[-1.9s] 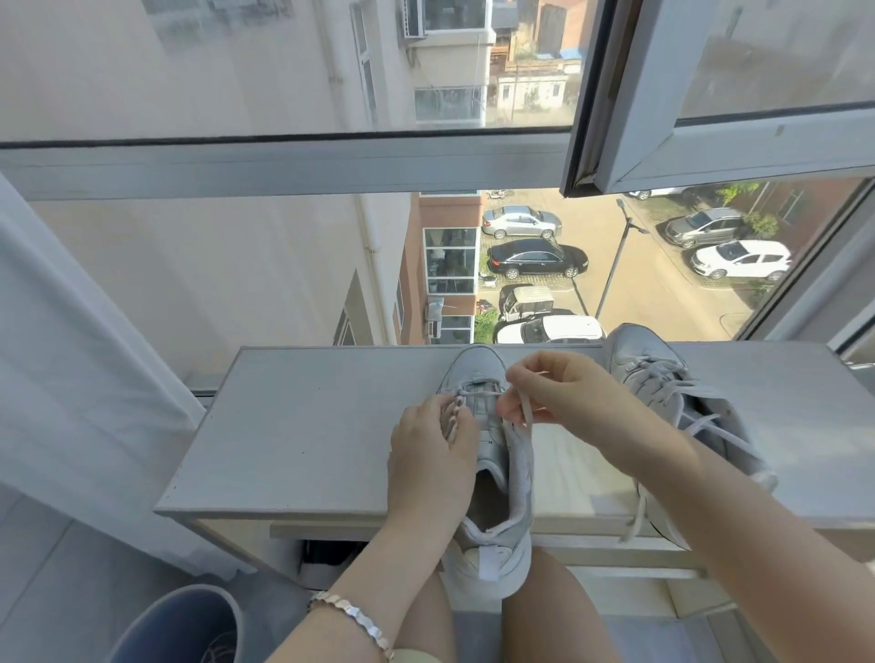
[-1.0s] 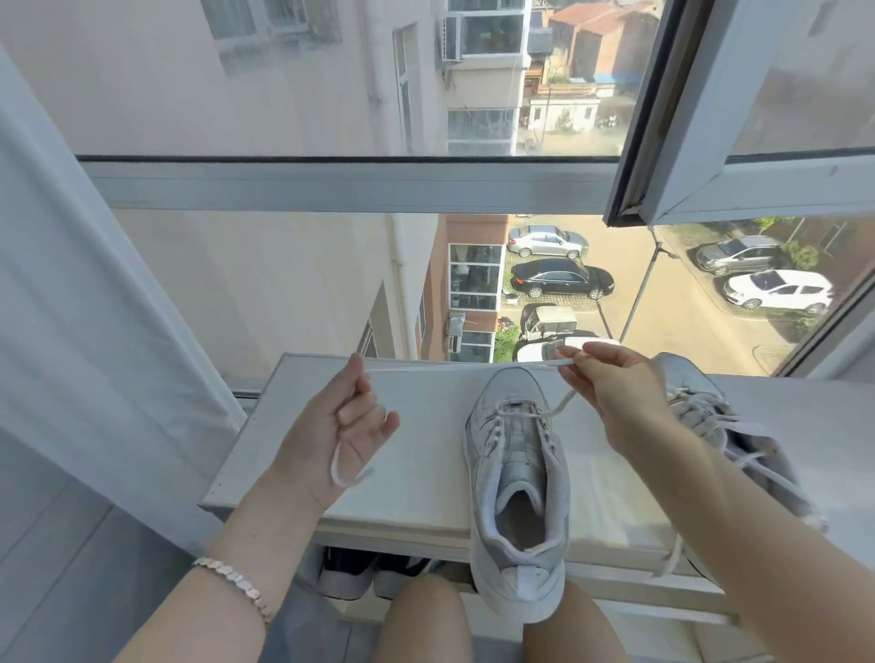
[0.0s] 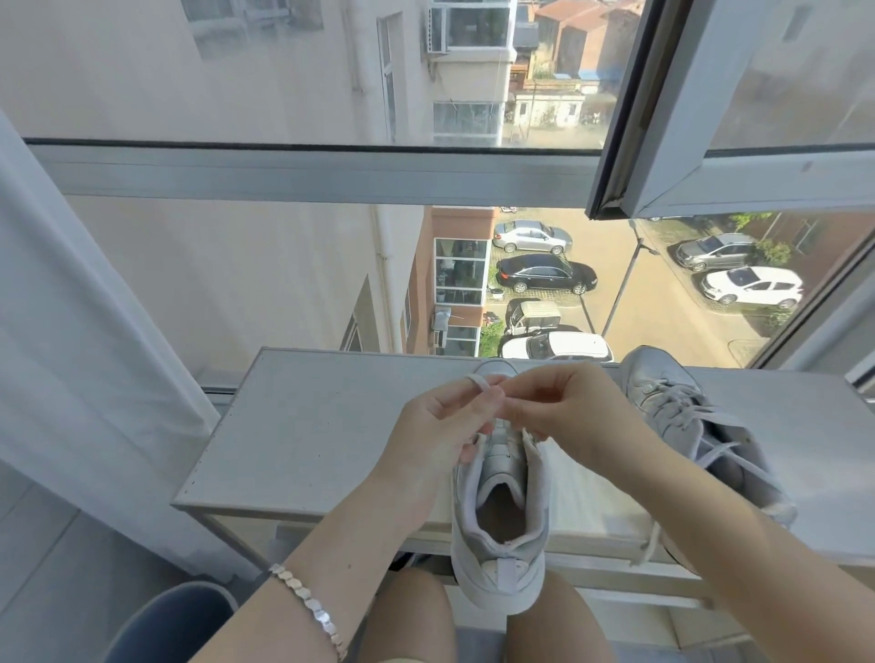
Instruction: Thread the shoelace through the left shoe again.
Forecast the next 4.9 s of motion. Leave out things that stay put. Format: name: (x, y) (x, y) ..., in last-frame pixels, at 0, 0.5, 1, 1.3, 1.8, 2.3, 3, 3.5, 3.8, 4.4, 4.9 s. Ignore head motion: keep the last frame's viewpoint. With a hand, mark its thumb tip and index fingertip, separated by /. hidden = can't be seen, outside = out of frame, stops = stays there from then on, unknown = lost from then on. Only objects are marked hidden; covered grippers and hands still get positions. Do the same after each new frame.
white sneaker: (499, 485) (492, 491) (529, 462) (529, 462) (528, 461) (527, 464) (526, 462) (522, 459) (523, 457) (529, 488) (525, 492)
white shoelace: (485, 385) (420, 391) (448, 441) (453, 443) (456, 437) (457, 436) (454, 436) (461, 431) (474, 413) (517, 412) (555, 380)
left hand: (503, 391)/(513, 385) (435, 392)/(430, 380) (453, 443)/(452, 442) (480, 454)/(475, 447) (473, 456)/(477, 446) (481, 452)/(484, 456) (483, 464)/(488, 443) (521, 471)/(509, 438) (539, 467)/(500, 451) (530, 447)/(501, 396) (512, 457)/(495, 396)
right hand: (483, 396)/(486, 408) (448, 424)/(469, 387) (512, 464)/(484, 428) (507, 481)/(485, 448) (497, 471)/(490, 456) (498, 470)/(491, 454) (491, 463)/(489, 448) (494, 435)/(485, 439) (507, 412)/(496, 425) (576, 390)/(563, 383) (576, 345)/(582, 389)

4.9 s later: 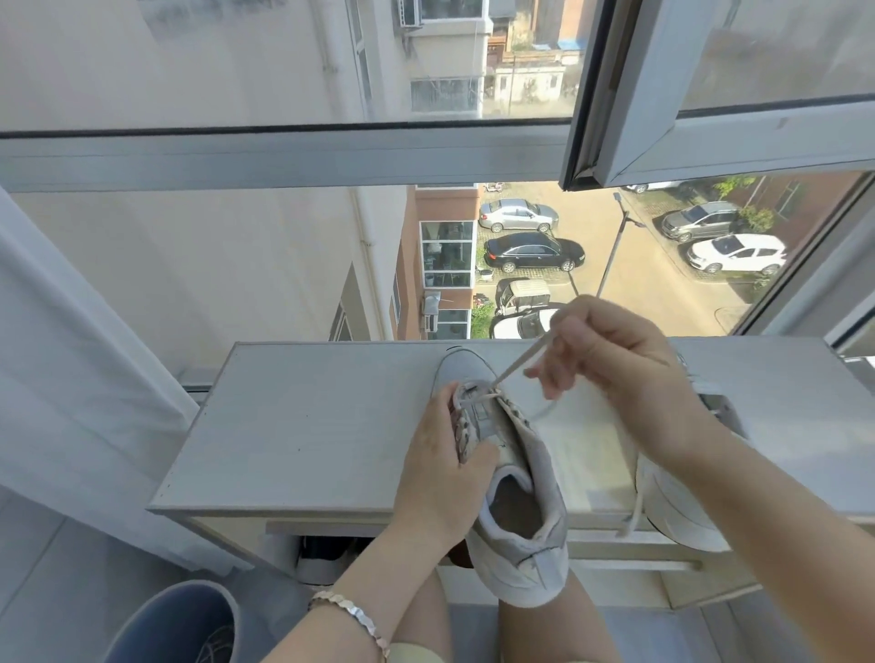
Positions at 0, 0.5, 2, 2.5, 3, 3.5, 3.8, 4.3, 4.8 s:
white sneaker: (503, 474) (489, 470) (479, 462) (481, 461) (491, 469) stops
white shoelace: (524, 360) (546, 358) (460, 385) (455, 385) (469, 391) (458, 400) (462, 399) (469, 398) (475, 395)
left hand: (489, 440)/(472, 378) (482, 392)/(492, 389) (434, 328)/(446, 318) (447, 349)/(462, 380) (453, 374)/(469, 393) (455, 409)/(463, 415) (452, 410)/(457, 416) (467, 397)/(468, 413) (476, 398)/(483, 405)
right hand: (545, 321)/(552, 368) (579, 331)/(601, 374) (492, 372)/(498, 397) (464, 459)/(484, 404) (499, 434)/(512, 427) (497, 441)/(494, 417) (500, 440)/(497, 419) (495, 439)/(500, 425) (497, 436)/(503, 424)

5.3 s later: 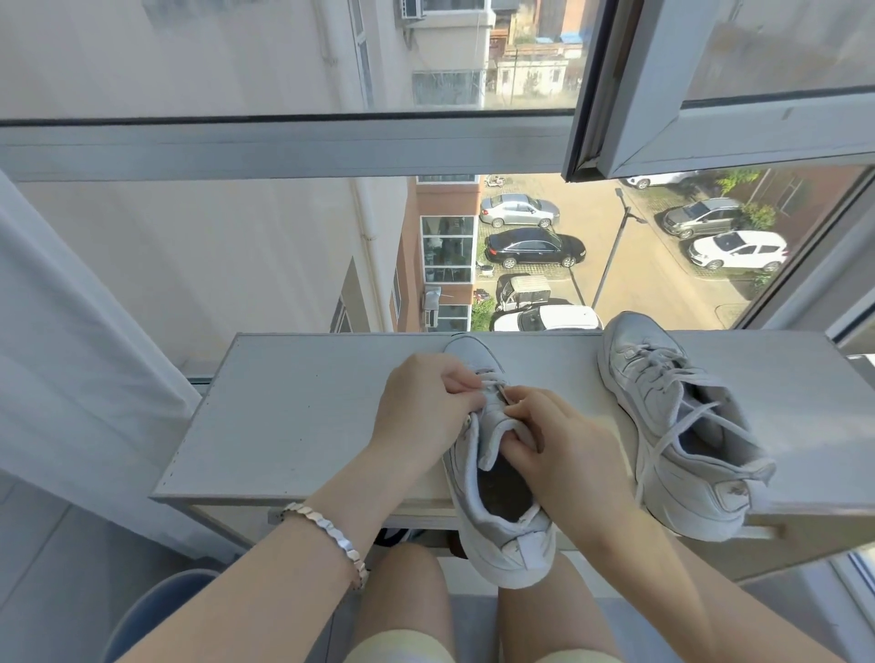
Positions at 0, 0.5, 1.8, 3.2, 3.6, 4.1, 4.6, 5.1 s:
white shoelace: (487, 384) (497, 390) (556, 394) (520, 396) (552, 400) (572, 373) (495, 325) (529, 332)
left hand: (484, 392)/(489, 385) (514, 422)/(506, 380) (488, 427)/(500, 405) (491, 426)/(500, 397) (489, 427)/(508, 400) (562, 370)/(587, 378) (435, 301)/(457, 333) (522, 303)/(549, 315)
right hand: (506, 428)/(509, 422) (518, 427)/(500, 409) (621, 315)/(636, 330) (534, 402)/(549, 413) (549, 399)/(555, 419) (568, 294)/(537, 293) (580, 329)/(553, 337) (509, 357)/(508, 382)

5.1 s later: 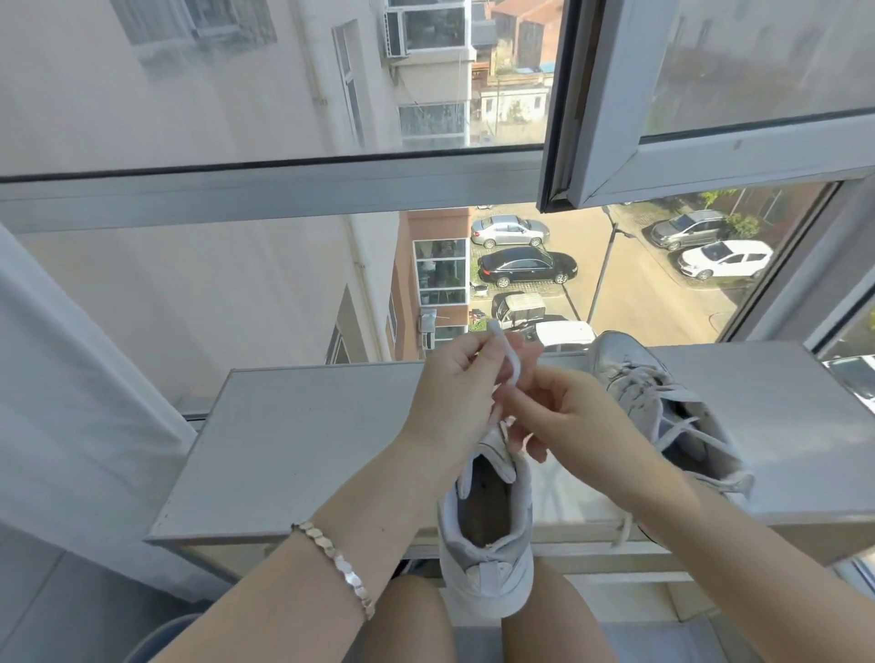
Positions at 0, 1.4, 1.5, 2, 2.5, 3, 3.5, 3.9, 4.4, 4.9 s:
white shoelace: (509, 360) (492, 403) (488, 404) (477, 406) (475, 425) (490, 424) (445, 437) (468, 426) (488, 425) (422, 411)
left hand: (500, 333)/(527, 342) (470, 476)/(481, 448) (467, 477)/(478, 445) (471, 475)/(476, 441) (463, 445)/(474, 435) (482, 424)/(491, 424) (374, 375)/(375, 382) (464, 418)/(459, 419) (473, 424)/(470, 435) (375, 366)/(390, 375)
right hand: (491, 384)/(491, 409) (477, 427)/(483, 429) (475, 423)/(479, 424) (489, 441)/(462, 400) (488, 451)/(493, 398) (492, 456)/(507, 414) (508, 459)/(515, 404) (487, 466)/(520, 407) (489, 469)/(517, 420) (494, 467)/(508, 441)

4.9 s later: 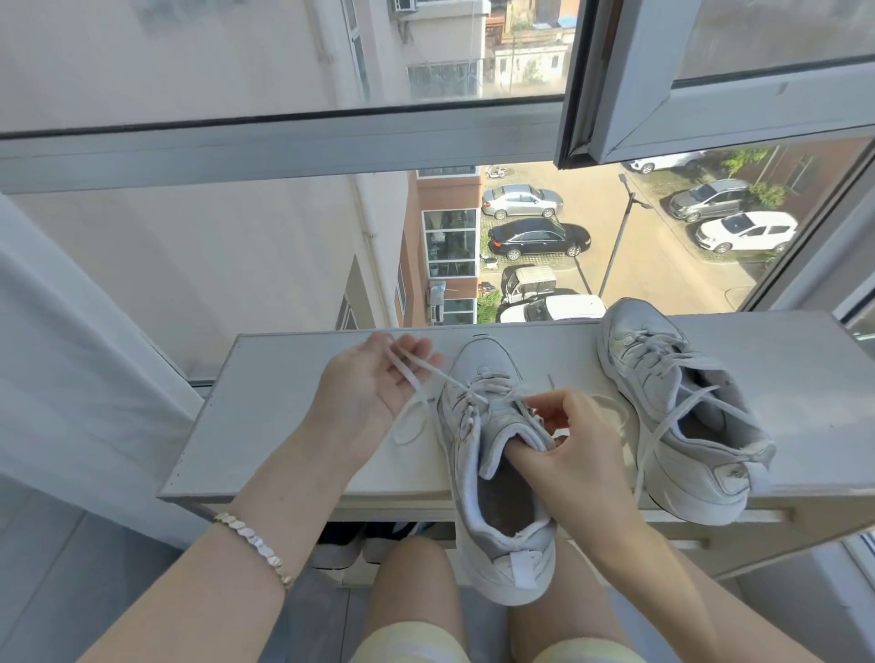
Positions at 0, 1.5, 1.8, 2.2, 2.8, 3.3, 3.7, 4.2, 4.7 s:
white shoelace: (431, 376) (446, 386) (497, 368) (452, 375) (427, 412) (441, 408) (450, 397) (466, 396) (452, 398)
left hand: (382, 329)/(398, 338) (397, 343)/(397, 329) (465, 351)/(495, 387) (466, 390)/(475, 393) (457, 423)/(455, 415) (469, 424)/(481, 420) (462, 422)/(477, 426) (464, 413)/(487, 421) (474, 418)/(481, 426)
right hand: (503, 433)/(518, 407) (472, 427)/(466, 456) (484, 350)/(468, 364) (437, 343)/(432, 361) (475, 449)/(458, 420) (487, 458)/(471, 428) stops

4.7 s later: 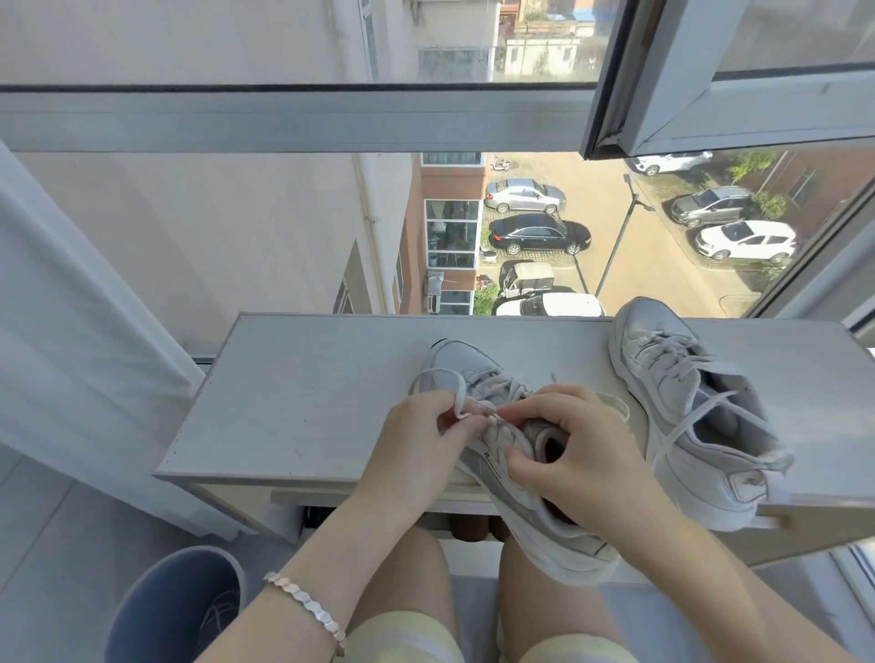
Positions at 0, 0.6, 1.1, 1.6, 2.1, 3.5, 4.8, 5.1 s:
white sneaker: (520, 458) (521, 462) (525, 463) (513, 441) (512, 437) (491, 438) (502, 439) (499, 441)
white shoelace: (463, 390) (466, 386) (466, 384) (495, 371) (517, 377) (505, 394) (588, 342) (601, 375)
left hand: (486, 411)/(494, 420) (496, 417)/(506, 425) (489, 408)/(501, 419) (509, 409)/(477, 378) (487, 403)/(481, 369) (473, 394)/(493, 403) (557, 379)/(514, 346) (526, 419)/(507, 386)
right hand: (504, 450)/(485, 418) (484, 408)/(488, 401) (496, 389)/(500, 390) (579, 301)/(571, 326) (538, 354)/(532, 338) (525, 374)/(530, 396) (610, 345)/(580, 345) (559, 382)/(562, 375)

